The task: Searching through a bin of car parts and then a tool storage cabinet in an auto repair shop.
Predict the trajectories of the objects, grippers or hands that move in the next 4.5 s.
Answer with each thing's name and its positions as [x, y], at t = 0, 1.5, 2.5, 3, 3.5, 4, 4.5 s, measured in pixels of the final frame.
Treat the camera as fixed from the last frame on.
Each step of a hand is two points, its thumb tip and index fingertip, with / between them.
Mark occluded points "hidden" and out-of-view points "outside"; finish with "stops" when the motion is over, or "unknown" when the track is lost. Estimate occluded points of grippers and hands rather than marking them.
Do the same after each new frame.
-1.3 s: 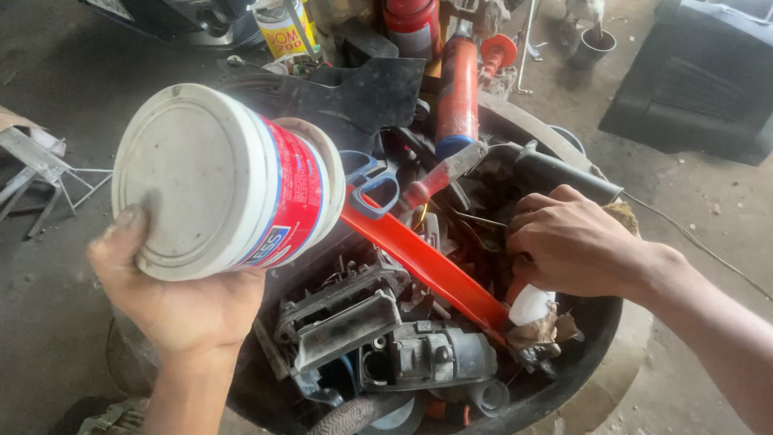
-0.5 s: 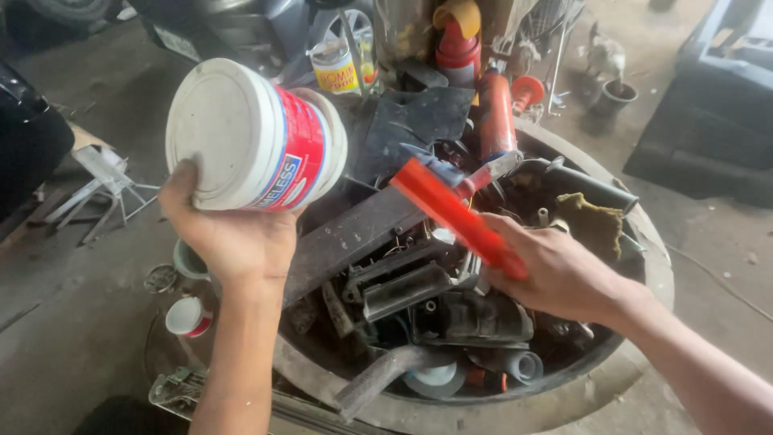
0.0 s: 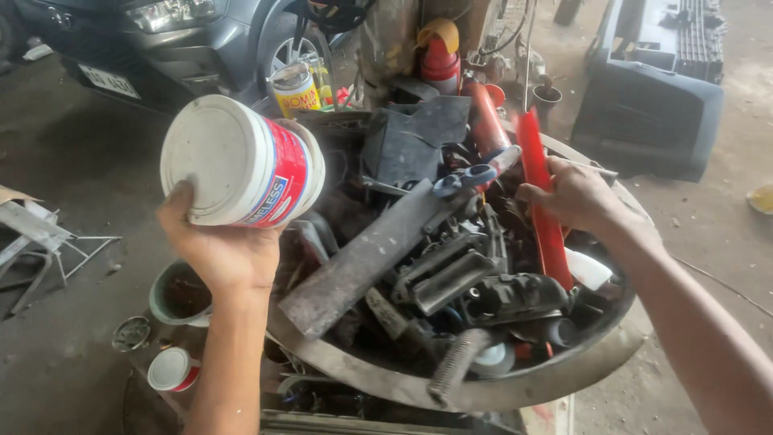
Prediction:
white tub with red label: [239, 163] [234, 155] [222, 160] [226, 160] stops
flat red plastic strip: [543, 203] [465, 138] stops
long flat dark panel: [360, 260] [559, 187] [416, 171] stops
black ribbed vent housing: [449, 273] [449, 273] [418, 262] [530, 168] [509, 169] stops
grey lattice bracket with black trim: [386, 314] [386, 314] [386, 314] [386, 314] [386, 314] [386, 314] [355, 270]
left hand: [179, 183]/[214, 138] [184, 164]/[218, 132] [177, 169]/[206, 136] [182, 170]/[210, 138] stops
right hand: [523, 191]/[536, 174] [719, 274]/[712, 266] [461, 298]/[438, 240] [568, 182]/[592, 173] unknown

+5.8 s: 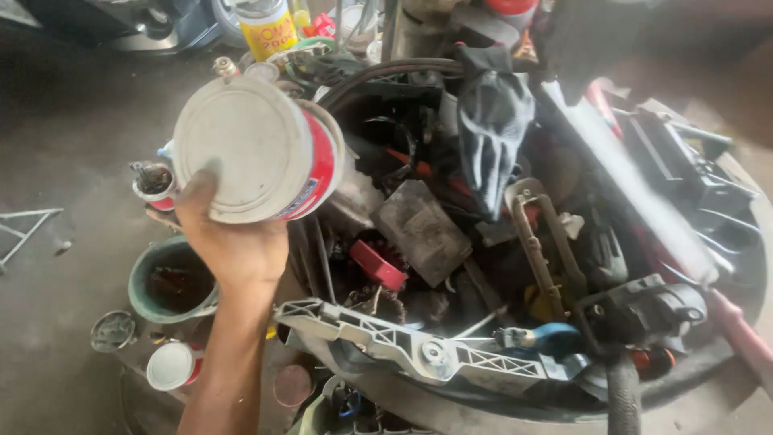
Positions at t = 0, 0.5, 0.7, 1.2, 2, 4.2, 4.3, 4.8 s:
white tub with red label: [256, 151] [256, 149] [253, 151] [255, 150] [256, 149] [230, 148] [223, 151] [224, 161]
angular dark plastic cover: [604, 42] [591, 93] [582, 99] [599, 104] stops
black and grey work gloves: [493, 130] [493, 130] [493, 130] [491, 91] [532, 10] [521, 48] stops
orange tube: [435, 173] [435, 173] [435, 173] [435, 173] [435, 173] hidden [418, 172] [386, 249]
tan plastic frame: [543, 245] [543, 245] [543, 245] [543, 245] [543, 245] hidden [528, 308] [452, 311]
left hand: [203, 175]/[216, 129] [197, 173]/[216, 123] [196, 175]/[214, 123] [200, 178]/[213, 130] [203, 177]/[219, 131] [177, 188]/[192, 131] [172, 190]/[192, 128] [173, 189]/[192, 120]
right hand: [604, 89]/[590, 76] [650, 131]/[649, 77] [623, 136]/[625, 50] [481, 173]/[450, 150] outside unknown

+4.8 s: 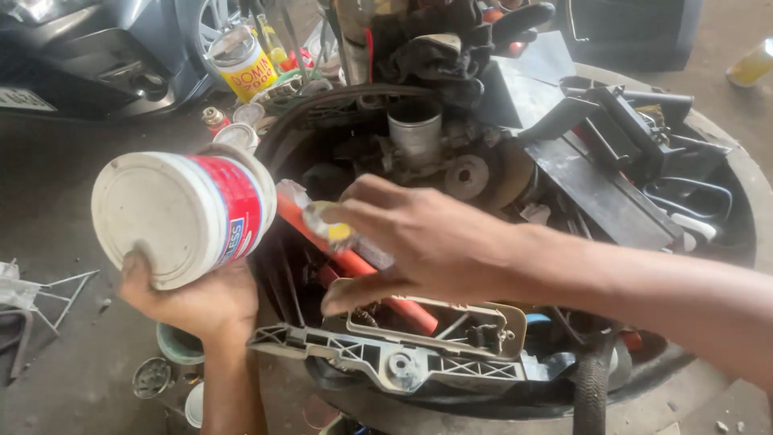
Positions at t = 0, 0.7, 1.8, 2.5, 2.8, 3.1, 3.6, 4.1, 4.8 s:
white tub with red label: [181, 217] [189, 211] [192, 212] [199, 209] [194, 212] [197, 209] [195, 210] [198, 207] [197, 218]
yellow-labelled grinding disc: [332, 226] [341, 229] [341, 229] [341, 229] [341, 229] [341, 229] [404, 191] [341, 229] [384, 237]
bent rusty metal pipe: hidden hidden [496, 290] [442, 338] stops
worn grey sandpaper sheet: [406, 255] [406, 255] [406, 255] [406, 255] [406, 255] [406, 255] [406, 255] [406, 255] [353, 105]
left hand: [129, 254]/[150, 185] [132, 250]/[153, 186] [133, 250]/[152, 193] [143, 250]/[159, 204] [131, 250]/[156, 188] [132, 245]/[159, 184] [134, 249]/[157, 188] [141, 244]/[159, 187] [138, 249]/[161, 193]
right hand: [341, 306]/[329, 215] [449, 219]/[450, 199] [395, 259]/[427, 252] [382, 304]/[365, 274] [444, 235]/[420, 197] [443, 252]/[410, 200] [469, 208]/[467, 201] [438, 259]/[353, 208] [375, 91]/[374, 65]

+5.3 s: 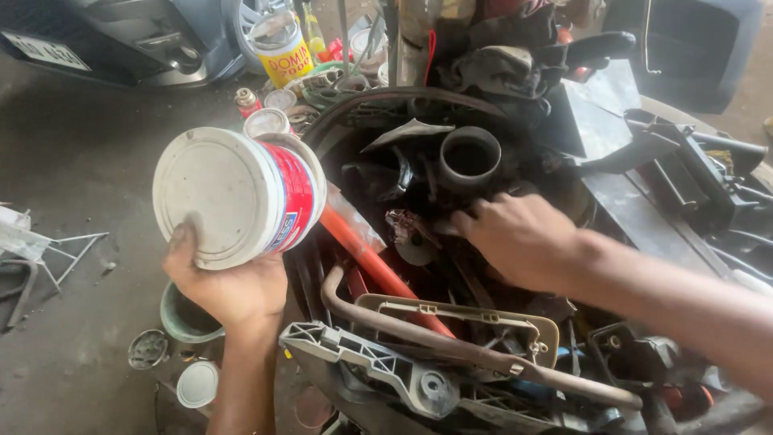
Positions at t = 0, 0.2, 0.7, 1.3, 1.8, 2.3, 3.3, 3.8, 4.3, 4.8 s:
yellow-labelled grinding disc: [415, 244] [415, 244] [415, 244] [425, 247] [515, 202] [531, 144] [533, 135] stops
green plastic stick: [429, 254] [429, 254] [429, 254] [429, 254] [429, 254] [429, 254] [481, 267] [533, 285] [589, 306] [589, 306]
thick dark ring: hidden hidden hidden hidden [411, 252] [411, 252] [411, 252] [411, 252] [411, 252] [480, 259]
small grey metal piece: [447, 227] [466, 226] [543, 209] hidden hidden hidden hidden hidden hidden hidden
right hand: [484, 247]/[466, 215] [494, 224]/[486, 213] [569, 239]/[536, 192] [462, 250]/[390, 197] [537, 213]/[506, 170] [595, 148]/[588, 90] [485, 282]/[483, 261] unknown

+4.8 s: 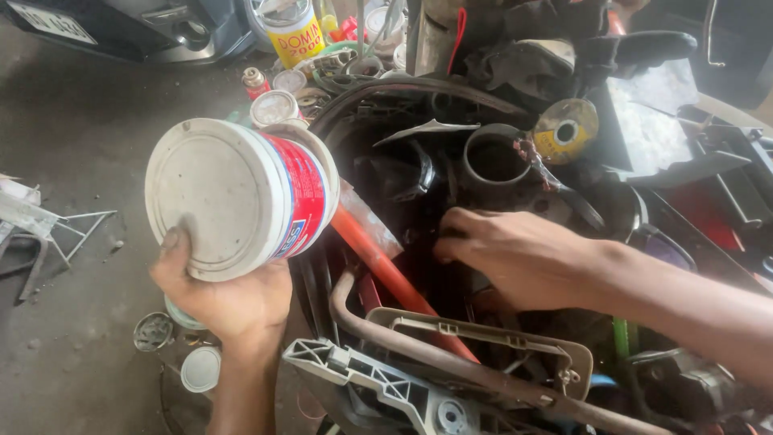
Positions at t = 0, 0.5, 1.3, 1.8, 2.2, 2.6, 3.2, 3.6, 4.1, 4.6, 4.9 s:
white tub with red label: [239, 197] [246, 196] [246, 200] [249, 200] [239, 201] [223, 200] [218, 210] [222, 205] [230, 195] stops
thick dark ring: [500, 275] [566, 281] [585, 294] [529, 297] stops
metal throttle body: [496, 163] [496, 163] [496, 163] [496, 163] [496, 163] [486, 166] [471, 171] [462, 174] [490, 146] [502, 138] [489, 152]
left hand: [171, 231]/[201, 164] [180, 227]/[207, 159] [178, 225]/[214, 155] [184, 223]/[213, 152] [172, 232]/[209, 160] [156, 236]/[192, 161] [152, 249]/[185, 175] [158, 253]/[184, 196] [172, 245]/[197, 202] [173, 238]/[207, 186] [167, 238]/[202, 181]
right hand: [484, 284]/[432, 242] [586, 331]/[560, 277] [612, 347]/[574, 285] [559, 353]/[515, 295] [409, 195]/[400, 178] [432, 141]/[411, 136] [395, 180]/[357, 147] [489, 172]/[479, 142] [524, 191]/[479, 109] [531, 183]/[495, 100] [540, 190]/[483, 131]

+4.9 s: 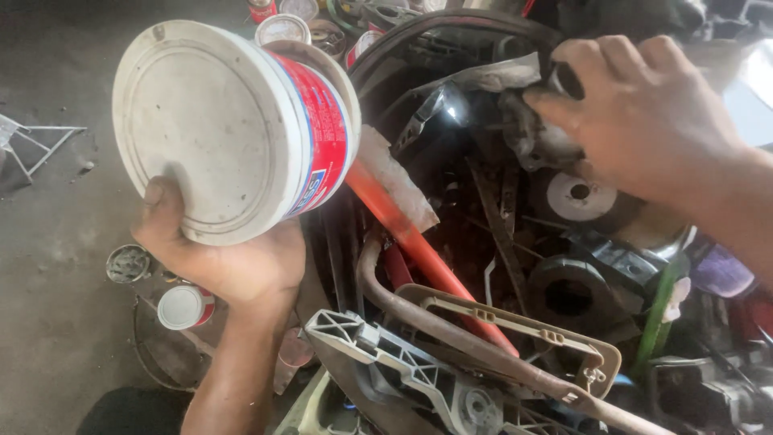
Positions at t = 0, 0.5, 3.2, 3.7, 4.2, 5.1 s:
worn grey sandpaper sheet: [483, 77] [483, 77] [483, 77] [483, 77] [483, 77] [602, 65]
metal throttle body: [546, 121] [515, 73] hidden hidden hidden hidden
left hand: [149, 187]/[196, 113] [151, 199]/[187, 111] [170, 193]/[193, 105] [167, 196]/[210, 115] [161, 187]/[197, 110] [163, 180]/[199, 106]
right hand: [593, 173]/[541, 94] [526, 174]/[463, 129] unknown

